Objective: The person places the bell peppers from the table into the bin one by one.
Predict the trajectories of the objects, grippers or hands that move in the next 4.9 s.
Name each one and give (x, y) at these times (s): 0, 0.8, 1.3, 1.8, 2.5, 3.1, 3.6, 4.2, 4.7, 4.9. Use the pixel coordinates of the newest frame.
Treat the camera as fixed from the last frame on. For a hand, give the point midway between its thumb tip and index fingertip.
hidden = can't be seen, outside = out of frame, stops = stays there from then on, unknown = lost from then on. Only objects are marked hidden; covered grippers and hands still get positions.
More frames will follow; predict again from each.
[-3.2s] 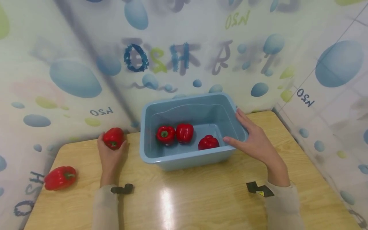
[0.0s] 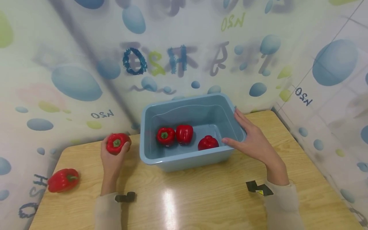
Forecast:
red bell pepper: (118, 143) (115, 139) (112, 138) (111, 137) (115, 137) stops

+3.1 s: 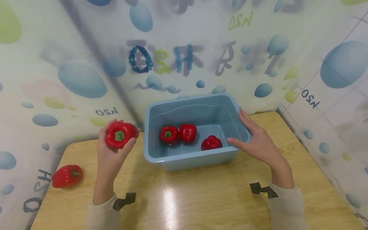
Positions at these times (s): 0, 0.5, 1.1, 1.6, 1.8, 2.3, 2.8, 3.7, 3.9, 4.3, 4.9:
red bell pepper: (121, 135) (122, 135) (121, 135) (122, 135) (122, 135) (123, 135) (124, 135) (129, 136) (130, 135) (132, 135) (134, 135)
left hand: (121, 131) (122, 130) (121, 130) (122, 131) (122, 131) (123, 131) (124, 131) (130, 131) stops

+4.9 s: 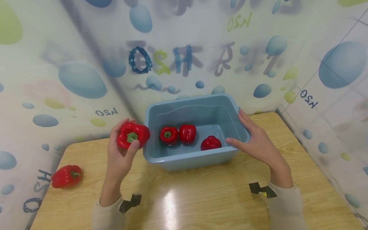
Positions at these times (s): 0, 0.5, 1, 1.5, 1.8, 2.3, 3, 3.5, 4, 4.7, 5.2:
red bell pepper: (133, 135) (134, 135) (138, 137) (144, 138) (146, 139) (149, 140) (152, 142) (154, 143) (156, 144) (170, 147) (169, 152)
left hand: (131, 132) (131, 132) (138, 133) (145, 135) (148, 137) (151, 138) (156, 141) (161, 145) (162, 144) stops

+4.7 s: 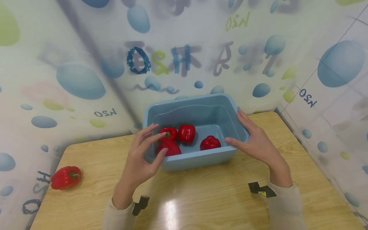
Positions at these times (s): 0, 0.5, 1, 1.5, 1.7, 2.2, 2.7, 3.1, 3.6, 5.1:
left hand: (162, 143) (160, 143) (156, 140) (147, 139) (142, 137) (134, 140) (124, 150) (119, 159) (106, 170) (64, 182)

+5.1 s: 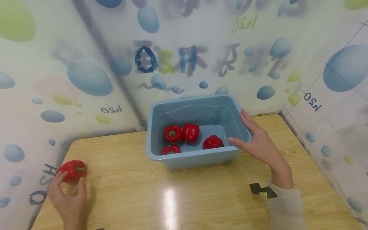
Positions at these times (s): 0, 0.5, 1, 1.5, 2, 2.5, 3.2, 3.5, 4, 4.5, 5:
red bell pepper: (72, 171) (74, 170) (75, 169) (74, 168) (73, 168) (74, 169) (73, 168) (76, 167) (78, 166) (82, 163) (90, 158)
left hand: (71, 175) (72, 166) (74, 162) (72, 162) (68, 162) (69, 162) (68, 161) (69, 161) (69, 160) (74, 157) (83, 152)

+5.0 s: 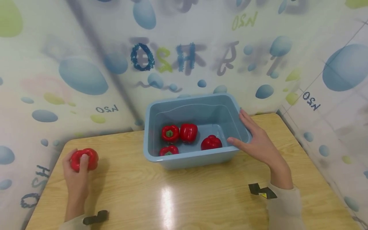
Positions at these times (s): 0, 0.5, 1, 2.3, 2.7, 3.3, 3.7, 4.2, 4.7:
red bell pepper: (84, 160) (91, 152) (100, 147) (116, 138) (123, 137) (126, 133) (129, 130) stops
left hand: (77, 153) (86, 145) (96, 139) (113, 130) (119, 130) (123, 126) (125, 123) stops

